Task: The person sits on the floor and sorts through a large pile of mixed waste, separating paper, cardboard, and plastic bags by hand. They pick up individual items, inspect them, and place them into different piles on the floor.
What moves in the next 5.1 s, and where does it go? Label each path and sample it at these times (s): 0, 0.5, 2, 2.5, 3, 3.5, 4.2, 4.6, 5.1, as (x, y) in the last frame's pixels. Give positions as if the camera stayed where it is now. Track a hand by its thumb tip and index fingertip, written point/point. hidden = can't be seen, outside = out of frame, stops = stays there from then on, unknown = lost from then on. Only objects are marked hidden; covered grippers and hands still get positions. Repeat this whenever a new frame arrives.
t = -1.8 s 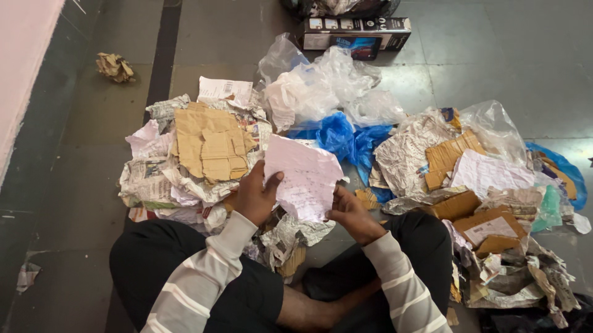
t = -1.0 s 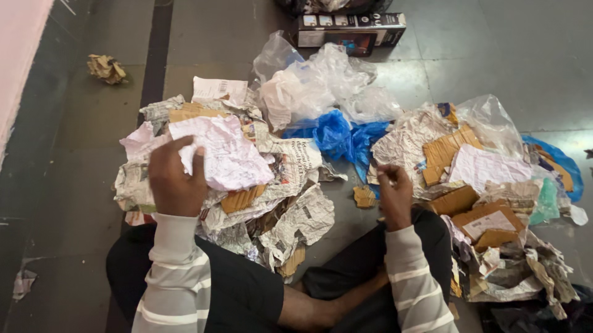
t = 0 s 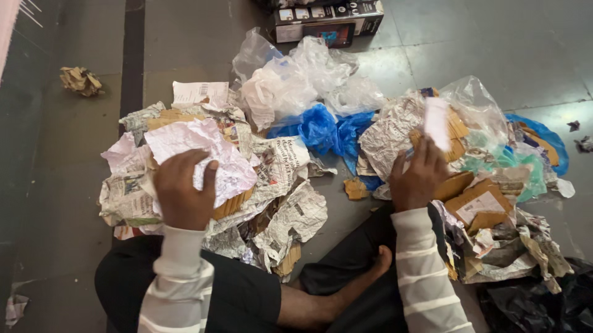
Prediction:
white paper sheet with center fold: (437, 124) (294, 165) (117, 140) (131, 138) (165, 147) (170, 162) stops
torn brown cardboard piece: (449, 134) (449, 134) (449, 134) (449, 134) (449, 134) (449, 134) (449, 134) (439, 140) (417, 107)
left hand: (217, 162)/(207, 154) (291, 185)/(289, 173) (148, 158)/(163, 167) (137, 142)/(148, 154) (164, 151)/(162, 128) (154, 139)/(129, 122) (217, 183)/(200, 152) (205, 154)/(191, 142) (225, 153)/(223, 146)
right hand: (402, 154)/(424, 137) (316, 209)/(314, 202) (319, 203)/(319, 196) (318, 203)/(318, 197) (318, 203)/(320, 198) (319, 202)/(320, 196) (394, 165)/(402, 157) (404, 177)/(420, 170) (380, 177)/(419, 162)

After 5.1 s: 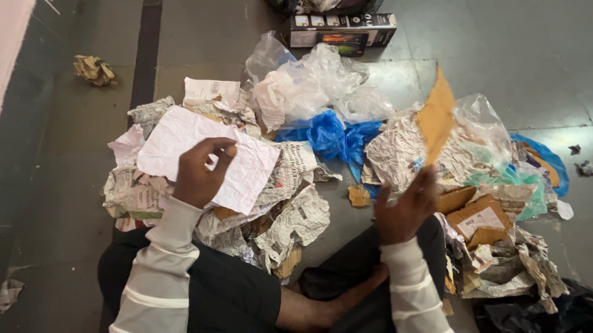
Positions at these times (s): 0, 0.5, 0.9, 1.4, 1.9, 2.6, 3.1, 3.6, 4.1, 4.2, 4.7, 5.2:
torn brown cardboard piece: (435, 116) (277, 182) (220, 136) (201, 148) (167, 153) (167, 153) (167, 153) (167, 153) hidden hidden hidden hidden
wrinkled newspaper sheet with colorful pictures: (412, 153) (412, 153) (412, 153) (412, 153) (421, 147) (413, 146) (341, 138) (268, 160) (175, 144) (183, 147) stops
newspaper scrap with purple figure: hidden hidden hidden hidden hidden (422, 139) (422, 139) (422, 139) (422, 139) (422, 139) (412, 138) (326, 144)
left hand: (235, 151)/(233, 144) (250, 165)/(242, 135) (192, 132)/(170, 115) (200, 143)/(177, 120) (222, 176)/(206, 137) (202, 183)/(195, 147) (255, 166)/(250, 147) (257, 169)/(255, 144) (147, 160)/(117, 135) (150, 166)/(110, 141) (186, 144)/(175, 132) (290, 188)/(280, 155)
right hand: (385, 183)/(424, 170) (288, 250)/(297, 225) (302, 217)/(309, 195) (368, 185)/(374, 176) (369, 184)/(386, 179) (391, 171)/(400, 161) (333, 193)/(332, 175) (284, 236)/(279, 213) (352, 172)/(358, 161) (371, 166)/(379, 154) (384, 156)/(395, 143) (318, 197)/(333, 170)

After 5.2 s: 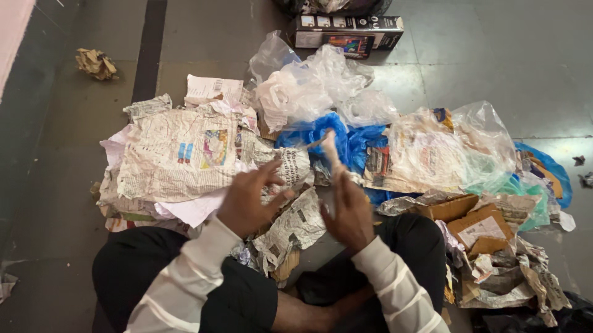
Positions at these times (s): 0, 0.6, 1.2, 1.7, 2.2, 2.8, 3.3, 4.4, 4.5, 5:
newspaper scrap with purple figure: (331, 151) (271, 163) (175, 151) stops
small translucent plastic bag: (428, 153) (428, 153) (427, 149) (422, 150) (334, 183) (303, 203) (320, 214) (321, 200) (320, 198) (323, 211)
left hand: (293, 194)/(283, 160) (251, 172)/(269, 144) (163, 155)/(137, 131) (194, 146)/(189, 139) (308, 213)/(318, 178) (297, 204)/(308, 193) (316, 220)/(314, 204) (311, 217)/(315, 210) (311, 215)/(316, 209) (320, 215)/(323, 195)
right hand: (321, 203)/(336, 176) (315, 205)/(318, 187) (378, 179)/(389, 169) (387, 170)/(402, 162) (318, 228)/(308, 220) (311, 220)/(312, 198) (333, 203)/(334, 195) (334, 206)/(324, 200) (327, 206)/(321, 196) (331, 202)/(320, 197)

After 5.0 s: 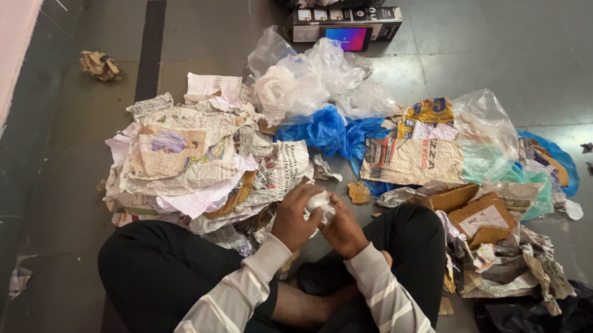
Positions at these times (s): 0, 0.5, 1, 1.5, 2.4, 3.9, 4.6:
small translucent plastic bag: (320, 205) (315, 197) (319, 191) (366, 125) (362, 99) hidden hidden
yellow and blue printed flyer: (427, 115) (427, 115) (427, 115) (427, 115) (427, 115) (325, 169) (179, 142)
beige newspaper piece with pizza ad: (412, 161) (412, 161) (412, 161) (412, 161) (412, 161) (349, 209) (299, 232)
left hand: (319, 210)/(321, 190) (314, 200)/(307, 192) (315, 203)/(313, 197) (321, 198)/(319, 185) (319, 195)/(318, 185) (321, 204)/(311, 177) (148, 127)/(121, 111)
right hand: (331, 197)/(321, 192) (321, 207)/(320, 194) (319, 204)/(318, 187) (366, 126)/(375, 119) (358, 93)/(359, 89) (307, 228)/(308, 210) (292, 230)/(300, 213)

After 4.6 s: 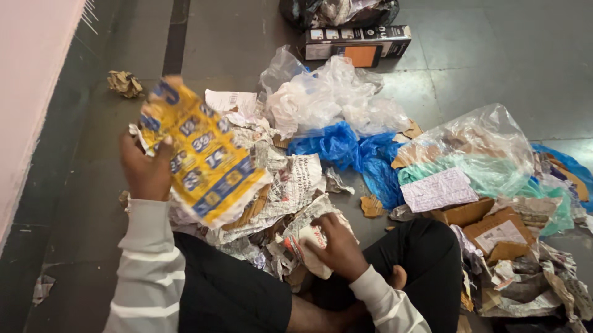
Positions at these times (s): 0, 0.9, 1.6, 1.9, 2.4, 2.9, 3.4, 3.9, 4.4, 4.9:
yellow and blue printed flyer: (199, 153) (212, 207) stops
beige newspaper piece with pizza ad: (313, 242) (324, 209) (242, 154) (208, 159) (191, 164) stops
handwritten white note: (439, 191) (439, 191) (439, 191) (439, 191) (439, 191) (417, 170) (315, 197) (307, 200) (298, 215) (259, 184)
left hand: (171, 138)/(146, 123) (320, 235)/(310, 205) (216, 163)/(203, 143) (168, 161)/(143, 142) (148, 167)/(110, 154) (180, 162)/(161, 150) (317, 228)/(315, 192) (292, 190)/(288, 187) (296, 197)/(297, 194) (219, 161)/(220, 153)
right hand: (305, 241)/(313, 223) (340, 218)/(325, 211) (342, 211)/(325, 212) (342, 205)/(334, 204) (384, 208)/(394, 205) (379, 194)/(401, 176) (329, 222)/(330, 208) (354, 207)/(368, 197) (327, 209)/(346, 190) (327, 213)/(327, 197)

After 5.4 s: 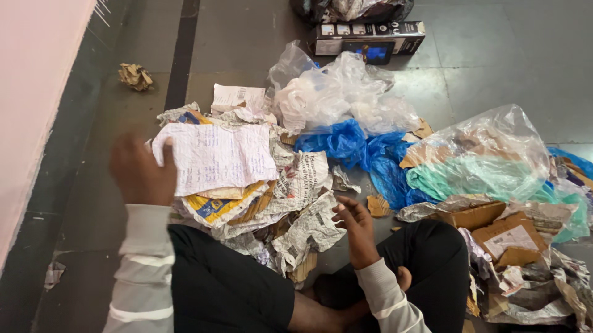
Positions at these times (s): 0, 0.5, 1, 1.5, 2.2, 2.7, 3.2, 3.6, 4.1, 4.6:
large clear plastic bag: (484, 150) (484, 150) (481, 148) (486, 144) (351, 183) (325, 184) (197, 140) (203, 134) stops
left hand: (169, 142)/(142, 135) (246, 175)/(215, 145) (248, 192)/(225, 158) (239, 175)/(220, 153) (318, 221)/(311, 181) (278, 189)/(290, 171) (139, 157)/(97, 141) (243, 172)/(215, 143) (255, 186)/(225, 146) (253, 182)/(224, 142)
right hand: (341, 209)/(338, 199) (404, 178)/(406, 172) (416, 177)/(419, 167) (445, 167)/(449, 162) (323, 230)/(330, 229) (363, 214)/(365, 207) (359, 214)/(360, 207) (354, 212)/(356, 205) (284, 263)/(269, 222) (272, 242)/(262, 207)

